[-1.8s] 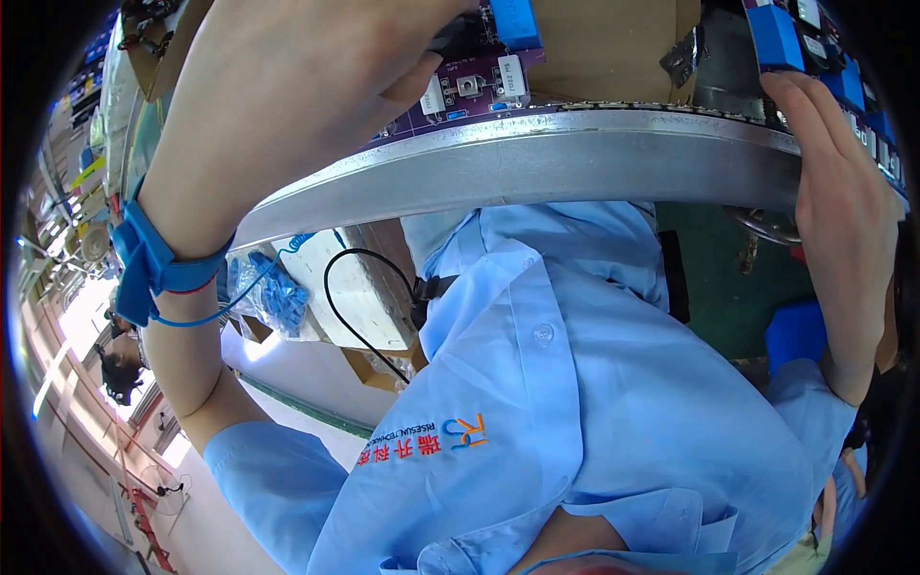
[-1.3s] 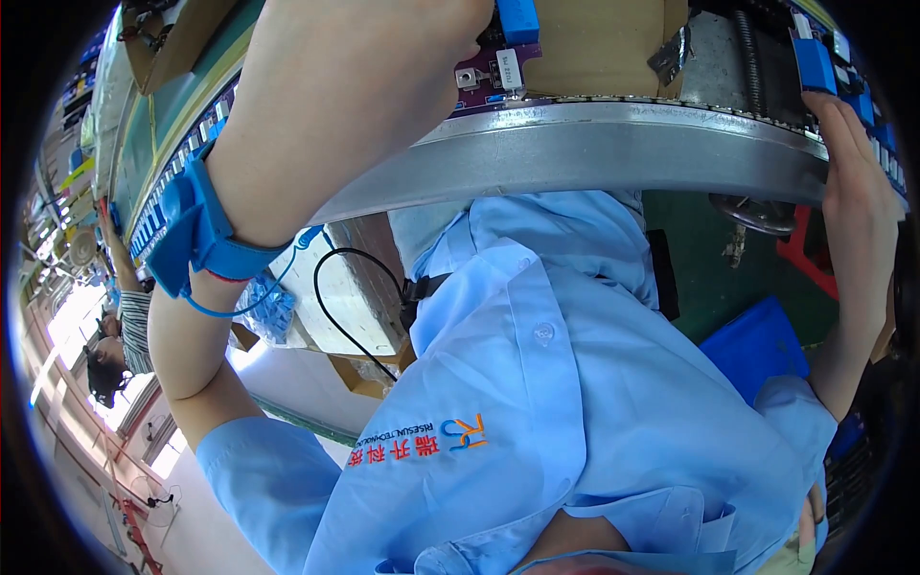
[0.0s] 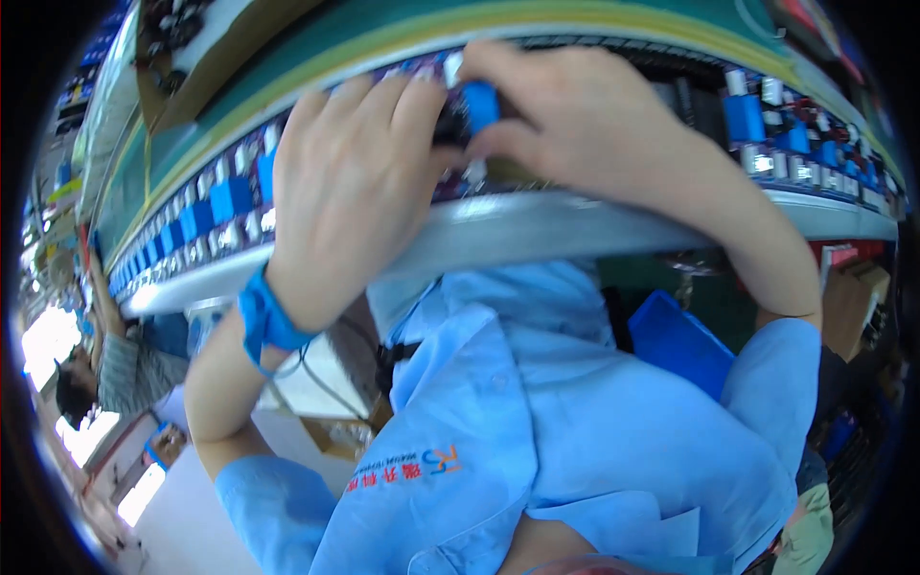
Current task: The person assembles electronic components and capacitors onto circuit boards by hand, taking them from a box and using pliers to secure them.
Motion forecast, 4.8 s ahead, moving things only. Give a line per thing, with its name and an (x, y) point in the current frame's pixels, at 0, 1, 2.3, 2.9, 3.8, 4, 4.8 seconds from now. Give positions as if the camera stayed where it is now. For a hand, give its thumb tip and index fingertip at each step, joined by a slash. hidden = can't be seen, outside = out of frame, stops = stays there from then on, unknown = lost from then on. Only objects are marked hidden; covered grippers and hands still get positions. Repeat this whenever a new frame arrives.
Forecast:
purple circuit board: (448, 137) (398, 137) stops
orange-handled pliers: hidden outside (403, 28) (434, 23) outside outside outside
black coil component with wires: (450, 121) (485, 177) (471, 161) (498, 169) (437, 130) (440, 151) (440, 151)
black coil component with wires: hidden hidden hidden hidden hidden (167, 46) (227, 83)
left hand: (443, 163)/(438, 101) (456, 245)/(471, 220) (441, 236)/(451, 201) (476, 223)/(487, 221) (475, 268)/(433, 145) (402, 271)/(352, 189) (247, 134)/(201, 119)
right hand: (484, 148)/(493, 93) outside (365, 44)/(301, 29) (398, 23)/outside outside (177, 54)/(171, 45) (248, 104)/(240, 68)

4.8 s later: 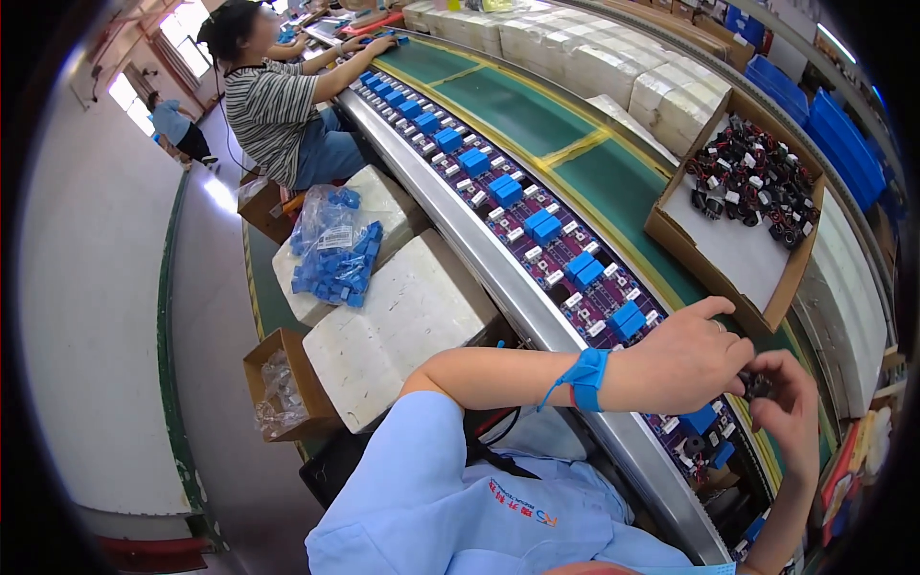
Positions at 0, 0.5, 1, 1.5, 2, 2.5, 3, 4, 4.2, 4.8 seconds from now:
purple circuit board: (699, 420) (699, 420) (699, 420) (699, 420) (699, 420) (689, 409) (688, 418) (754, 506) (742, 496) (742, 496)
black coil component with wires: (756, 384) (752, 437) (784, 435) (709, 402) (708, 413) (706, 413) hidden hidden hidden (760, 445)
black coil component with wires: hidden hidden hidden hidden hidden hidden hidden hidden (755, 218) (802, 324)
left hand: (731, 393)/(738, 362) (731, 440)/(724, 447) (750, 442)/(794, 419) (658, 378)/(686, 372) (659, 374)/(688, 382) (661, 386)/(688, 389) (656, 400)/(672, 389) (734, 482)/(747, 474) (734, 469)/(753, 457) (749, 317)/(753, 348)
right hand: (753, 408)/(752, 370) (751, 447)/(763, 420) (772, 455)/(782, 409) (748, 453)/(758, 430) (723, 483)/(738, 465) (716, 469)/(725, 451) (709, 460)/(714, 442) (777, 304)/(784, 281) (747, 233)/(758, 205) (789, 322)/(800, 308)

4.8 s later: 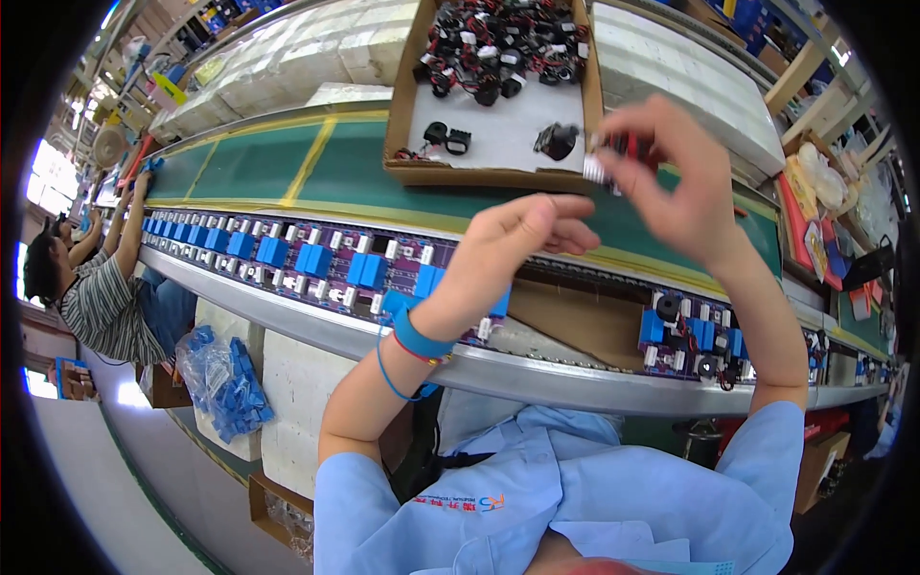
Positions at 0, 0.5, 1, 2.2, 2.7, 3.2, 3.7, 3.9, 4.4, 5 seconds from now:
purple circuit board: (701, 335) (701, 335) (701, 335) (719, 327) (759, 331) (807, 364) (776, 357) stops
black coil component with wires: (621, 152) (615, 270) (612, 250) (480, 288) (438, 257) (381, 256) (347, 266) (346, 271) (350, 292) hidden
left hand: (544, 195)/(585, 214) (612, 290)/(581, 296) (575, 287)/(561, 263) (447, 295)/(475, 276) (419, 275)/(441, 246) (367, 269)/(378, 237) (342, 282)/(338, 250) (340, 291)/(334, 258) (351, 299)/(333, 271) (353, 302)/(337, 274)
right hand: (601, 163)/(603, 139) (627, 292)/(610, 245) (621, 271)/(610, 236) (682, 350)/(665, 330) (740, 351)/(729, 335) (752, 326)/(749, 315) (472, 302)/(467, 262) (470, 298)/(466, 262) (471, 299)/(445, 262) (459, 303)/(440, 253)

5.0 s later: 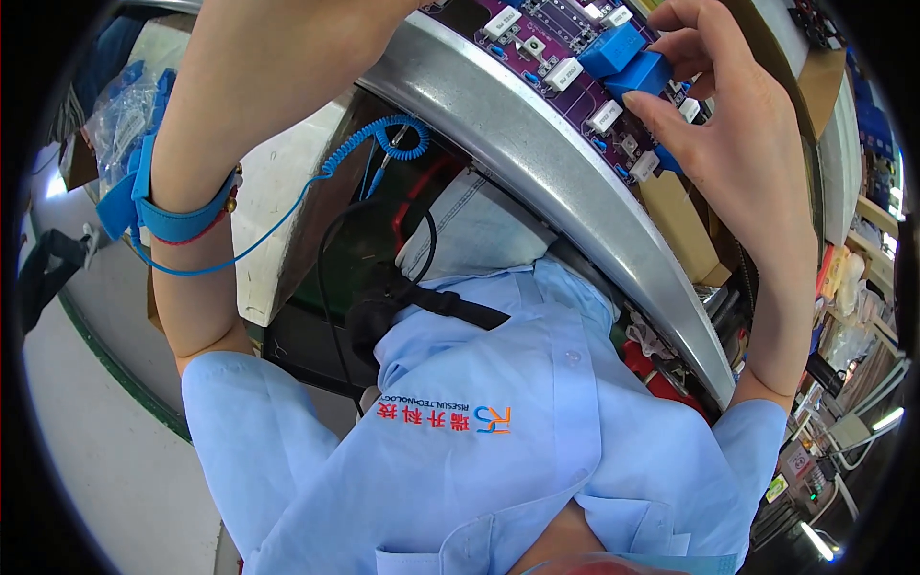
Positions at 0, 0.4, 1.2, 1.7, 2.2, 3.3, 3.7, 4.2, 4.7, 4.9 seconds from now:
purple circuit board: (615, 69) (615, 69) (615, 69) (643, 180) (655, 186) (659, 219) (666, 238) (664, 176) (724, 252) (724, 252)
black coil component with wires: hidden hidden (761, 202) (737, 236) (732, 245) hidden hidden (736, 236) stops
black coil component with wires: outside outside outside outside outside outside outside outside (790, 154) (808, 254)
blue box capacitor: (640, 76) (636, 72) (713, 207) stops
left hand: outside (448, 18)/outside (718, 178)/(762, 165) (720, 210)/(741, 224) (719, 216)/(739, 230) (699, 205)/(710, 206) (736, 213)/(770, 213) outside (812, 247)/(818, 233) (791, 257)/(793, 240)
right hand: (645, 107)/(668, 27) (632, 88)/(657, 20) (737, 233)/(773, 182) (727, 248)/(731, 236) (745, 250)/(736, 241) (726, 237)/(728, 235) (713, 241)/(718, 233) (721, 234)/(728, 206) (818, 248)/(817, 211) (791, 260)/(797, 228)

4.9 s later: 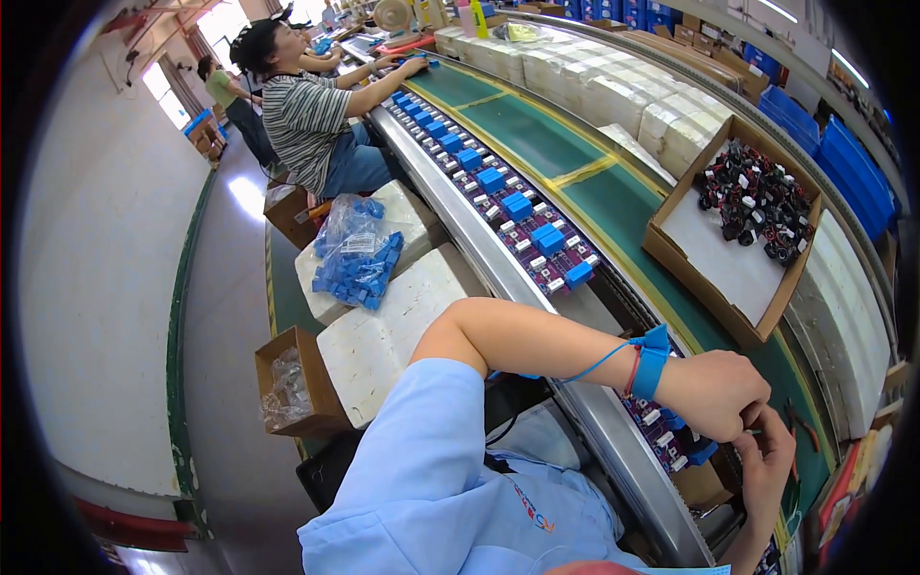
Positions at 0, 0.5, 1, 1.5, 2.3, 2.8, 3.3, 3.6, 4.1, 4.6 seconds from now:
purple circuit board: (667, 423) (667, 423) (667, 423) (667, 423) (667, 423) (667, 423) (689, 415) (694, 416) stops
black coil component with wires: (753, 424) (739, 447) (762, 437) (759, 431) (788, 418) (699, 364) (676, 395) (665, 382) (663, 385) (667, 395)
left hand: (730, 426)/(735, 417) (719, 448)/(716, 451) (747, 435)/(744, 427) (744, 430)/(754, 420) (770, 419)/(783, 389) (694, 384)/(716, 353) (651, 385)/(681, 384) (641, 374)/(668, 373) (638, 369)/(669, 376) (642, 382)/(665, 381)
right hand: (739, 434)/(746, 412) (742, 460)/(755, 432) (771, 442)/(785, 414) (764, 440)/(777, 417) (806, 405)/(807, 381) (741, 440)/(756, 409) (691, 459)/(712, 439) stops

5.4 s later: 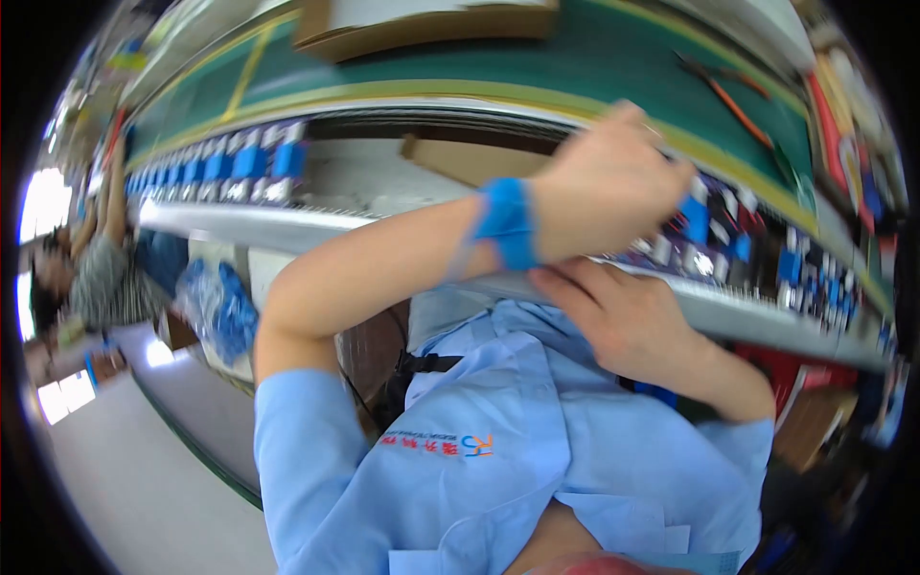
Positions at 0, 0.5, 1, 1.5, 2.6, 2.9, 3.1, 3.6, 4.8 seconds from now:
purple circuit board: (693, 224) (742, 263) (764, 259) (800, 284) (838, 301) (847, 310) stops
purple circuit board: (250, 164) (250, 164) (281, 161) (426, 164) (573, 191) stops
purple circuit board: (194, 171) (194, 171) (207, 172) (291, 163) (388, 164) stops
left hand: (640, 218)/(663, 182) (294, 121)/(266, 93) (188, 187)/(177, 200) (247, 171)/(210, 164) outside outside outside outside outside
right hand: (579, 315)/(559, 281) (673, 269)/(653, 230) (710, 268)/(694, 239) (758, 284)/(747, 261) (779, 241)/(782, 234) (762, 166)/(764, 156) (706, 103)/(703, 88) outside outside

